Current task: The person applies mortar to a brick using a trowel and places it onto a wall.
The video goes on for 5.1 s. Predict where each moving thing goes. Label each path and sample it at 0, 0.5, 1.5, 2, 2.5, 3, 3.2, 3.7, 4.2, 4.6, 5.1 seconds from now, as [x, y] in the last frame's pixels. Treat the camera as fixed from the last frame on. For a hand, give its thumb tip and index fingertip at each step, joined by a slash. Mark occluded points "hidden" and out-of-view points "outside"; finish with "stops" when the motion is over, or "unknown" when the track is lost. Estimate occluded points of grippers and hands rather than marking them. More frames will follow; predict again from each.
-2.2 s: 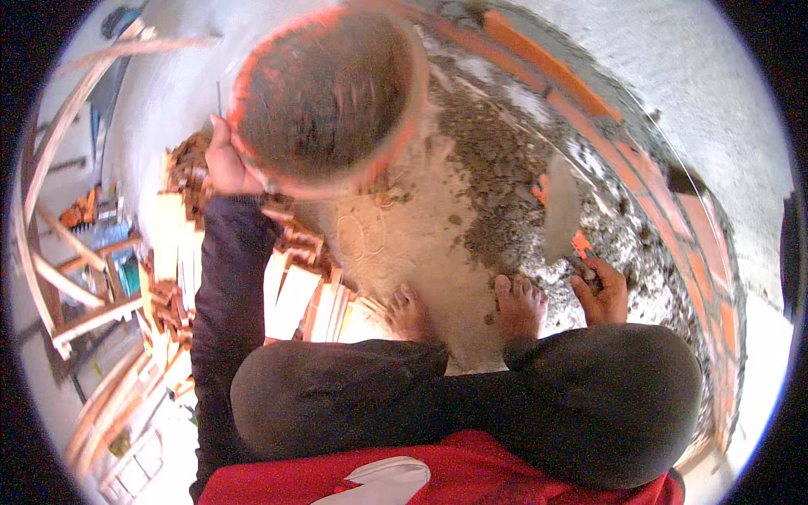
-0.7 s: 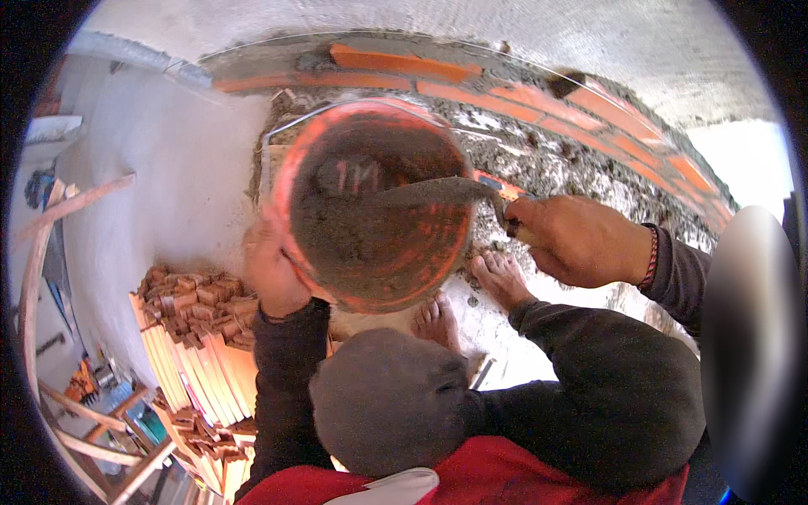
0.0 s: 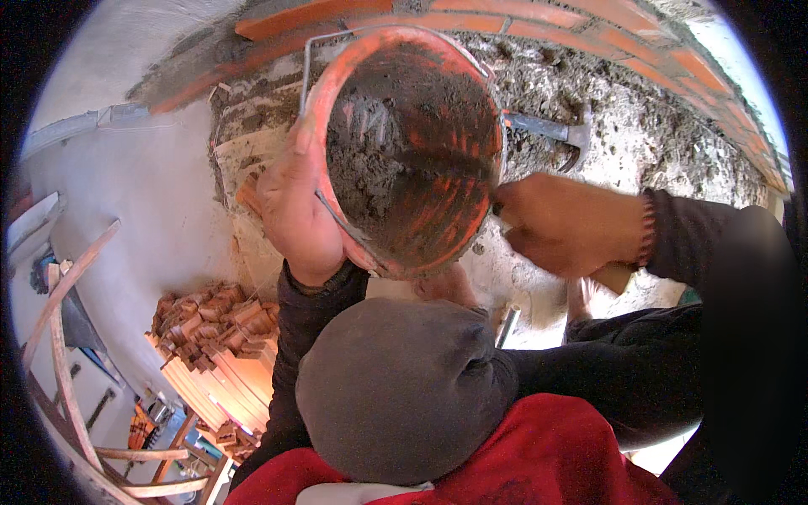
orange mortar bucket: [407, 151] [418, 156] [458, 161] [256, 256] [218, 294] [234, 286] [235, 291] [212, 289] [201, 279] [220, 288] [223, 276]
wooden-handled trowel: [452, 170] [447, 115] [441, 172] [412, 82] [236, 91] [250, 75] [261, 74] [257, 79] [283, 84] [285, 103] [294, 73]
left hand: [290, 151]/[312, 110] [301, 149]/[334, 110] [362, 149]/[379, 110] [194, 324]/[183, 279] [199, 348]/[192, 319] [220, 344]/[217, 321] [220, 350]/[217, 322] [196, 336]/[185, 310] [180, 330]/[176, 301] [202, 345]/[194, 317] [208, 328]/[202, 299]
right hand: [516, 233]/[511, 219] [532, 202]/[519, 185] [513, 201]/[503, 182] [502, 125]/[514, 122] [257, 95]/[257, 81] [276, 80]/[293, 86] [288, 82]/[314, 91] [290, 92]/[315, 93] [334, 106]/[356, 97] [308, 87]/[336, 92] [333, 73]/[360, 65]

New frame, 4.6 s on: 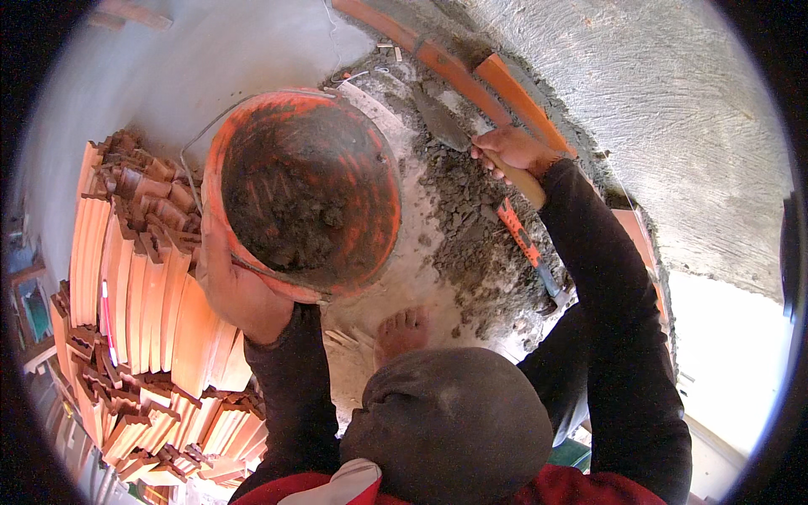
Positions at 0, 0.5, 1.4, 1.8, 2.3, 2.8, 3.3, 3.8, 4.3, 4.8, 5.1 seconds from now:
orange mortar bucket: [303, 193] [356, 192] [462, 232] [461, 235] [468, 244] [467, 247] [465, 239] [456, 242] [457, 235] [452, 230] [428, 226]
wooden-handled trowel: [447, 126] [468, 117] [459, 252] [442, 268] [466, 237] [482, 236] [437, 271] [467, 221] [461, 243] [446, 261] [444, 256]
left hand: [212, 222]/[226, 184] [269, 216]/[283, 182] [405, 235]/[415, 217] [415, 246]/[417, 255] [431, 247]/[435, 251] [426, 250]/[439, 235] [423, 235]/[431, 223] [404, 255]/[410, 248] [403, 244]/[406, 249] [379, 230]/[395, 230] [360, 241]/[375, 233]
right hand: [473, 138]/[483, 160] [493, 149]/[504, 160] [496, 274]/[509, 268] [479, 284]/[494, 278] [493, 265]/[509, 266] [510, 261]/[524, 256] [473, 299]/[474, 290] [497, 281]/[499, 267] [501, 267]/[513, 262] [483, 283]/[495, 279] [486, 295]/[493, 287]

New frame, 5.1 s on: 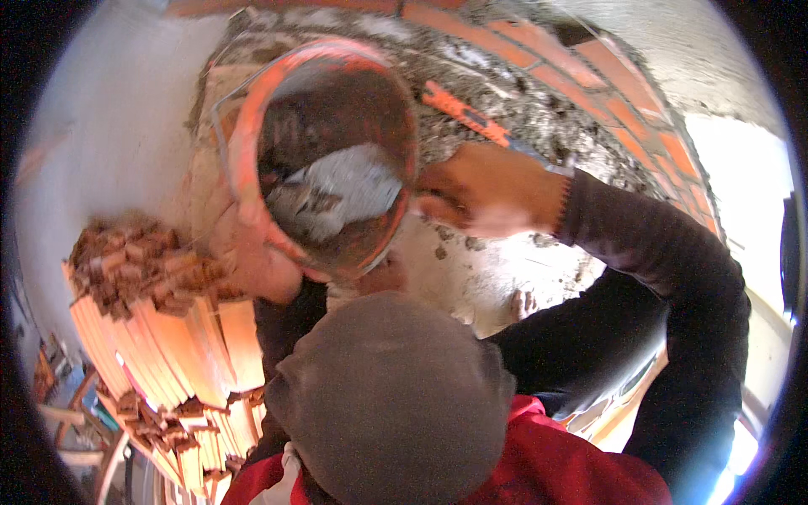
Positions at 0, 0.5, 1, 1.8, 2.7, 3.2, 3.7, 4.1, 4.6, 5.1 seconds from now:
orange mortar bucket: [328, 158] [350, 158] [318, 164] [309, 157] [352, 150] [364, 164] [416, 162] [438, 168] [414, 159] [437, 167]
wooden-handled trowel: [361, 182] [391, 180] [366, 181] [329, 171] [457, 166] [475, 146] [488, 131] [415, 198] [424, 169] [453, 150]
left hand: [254, 212]/[275, 193] [285, 186]/[304, 184] [229, 215]/[248, 208] [218, 204]/[224, 179] [233, 146]/[259, 122] [264, 163]/[286, 152] [361, 151]/[348, 108] [370, 137]/[378, 121] [329, 123]/[351, 114] [379, 143]/[379, 129]
right hand: [429, 208]/[441, 194] [451, 186]/[464, 171] [428, 198]/[434, 182] [404, 222]/[408, 205] [498, 225]/[496, 217] [436, 208]/[427, 198] [508, 175]/[506, 166] [457, 216]/[463, 208] [478, 191]/[472, 177] [488, 173]/[488, 163]

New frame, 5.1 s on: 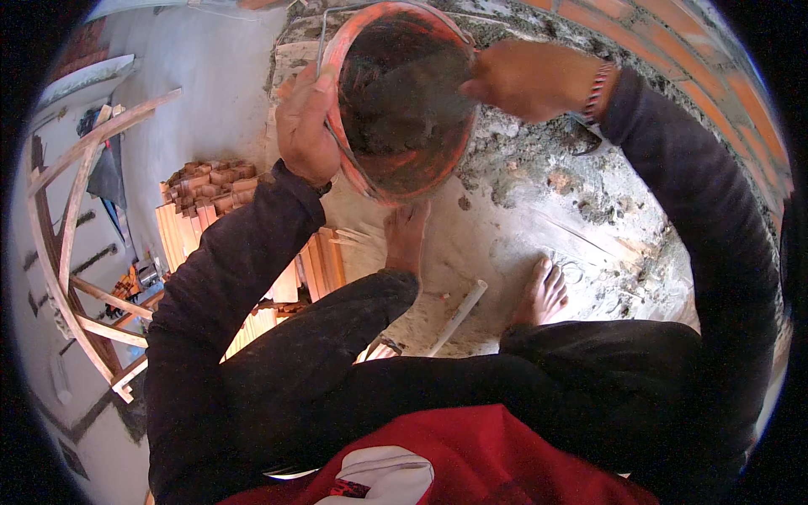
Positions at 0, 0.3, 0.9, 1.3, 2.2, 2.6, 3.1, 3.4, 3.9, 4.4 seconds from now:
orange mortar bucket: [399, 101] [397, 101] [393, 90] [342, 99] [344, 101] [345, 102] [347, 101] [348, 98] stops
wooden-handled trowel: [427, 86] [446, 73] [438, 143] [482, 89] [573, 4] [576, 14] [576, 26] [578, 23] [600, 26] [528, 30]
left hand: [317, 86]/[340, 76] [315, 81]/[336, 66] [301, 76]/[319, 65] [242, 115]/[266, 94] [237, 118]/[260, 93] [238, 120]/[262, 95] [243, 123]/[266, 99] [242, 114]/[266, 92] [249, 97]/[273, 75] [248, 107]/[273, 87]
right hand: [467, 105]/[480, 99] [495, 91]/[512, 81] [489, 159]/[503, 145] [563, 121]/[565, 103] [622, 40]/[627, 58] [620, 62]/[622, 75] [604, 85]/[612, 87] [619, 75]/[632, 91] [644, 69]/[645, 93] [615, 74]/[623, 66]

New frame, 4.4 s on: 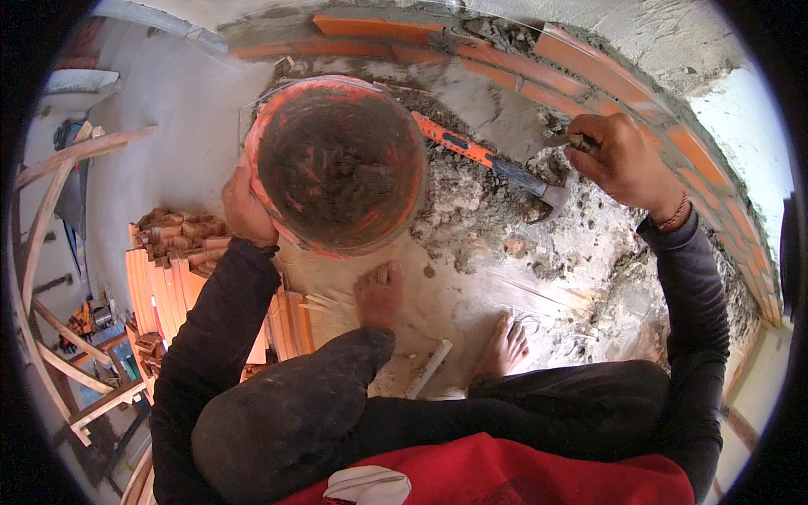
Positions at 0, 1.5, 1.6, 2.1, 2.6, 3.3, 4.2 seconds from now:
orange mortar bucket: [336, 165] [337, 158] [339, 158] [343, 152] [338, 157] [333, 156] [330, 145]
wooden-handled trowel: [502, 116] [539, 97] [543, 90] [489, 89] [530, 94] [495, 124] [539, 80]
left hand: [238, 162]/[262, 146] [239, 143]/[264, 129] [239, 142]/[265, 127] [240, 142]/[265, 128] [238, 145]/[262, 128] [238, 154]/[260, 126] [260, 142]/[279, 122]
right hand: [573, 154]/[580, 145] [560, 142]/[575, 145] [564, 149]/[574, 149] [523, 122]/[525, 127] [562, 128]/[562, 146] [565, 161]/[575, 155] [571, 127]/[593, 138]

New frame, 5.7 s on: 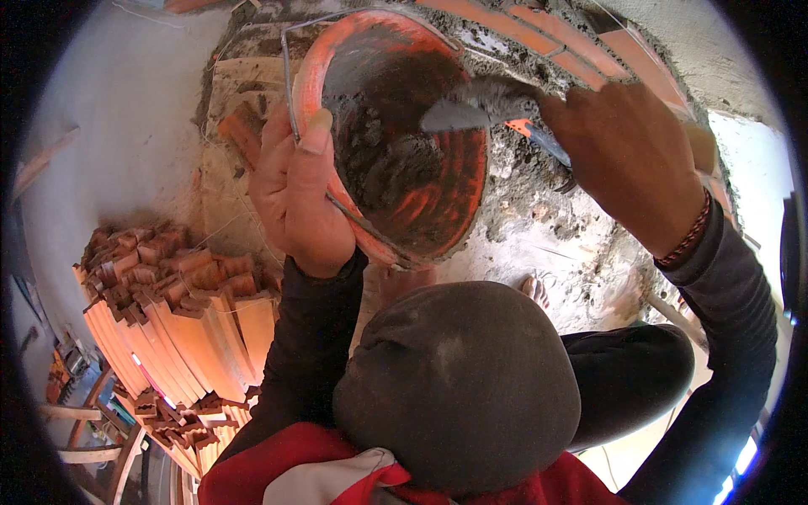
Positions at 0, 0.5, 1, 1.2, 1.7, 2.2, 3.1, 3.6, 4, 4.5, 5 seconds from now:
orange mortar bucket: [391, 139] [363, 142] [359, 148] [356, 146] [358, 143] [359, 139] [363, 139] stops
wooden-handled trowel: [486, 101] [442, 193] [532, 71] [533, 43] [505, 39] [534, 28] [559, 33] [496, 32] [521, 38] [531, 37] [568, 28]
left hand: [304, 136]/[334, 113] [261, 170]/[275, 133] [255, 195]/[259, 176] [246, 192]/[260, 178] [237, 182]/[260, 164] [233, 183]/[258, 163] [241, 177]/[262, 149] [237, 169]/[257, 137] [233, 163]/[259, 125] [234, 172]/[259, 145] [239, 170]/[267, 141]
right hand: [577, 128]/[569, 115] [536, 201]/[533, 187] [610, 114]/[606, 120] [600, 87]/[604, 94] [555, 61]/[557, 69] [582, 53]/[585, 76] [593, 96]/[605, 94] [543, 74]/[549, 77] [560, 91]/[566, 105] [581, 86]/[583, 96] [616, 67]/[614, 86]

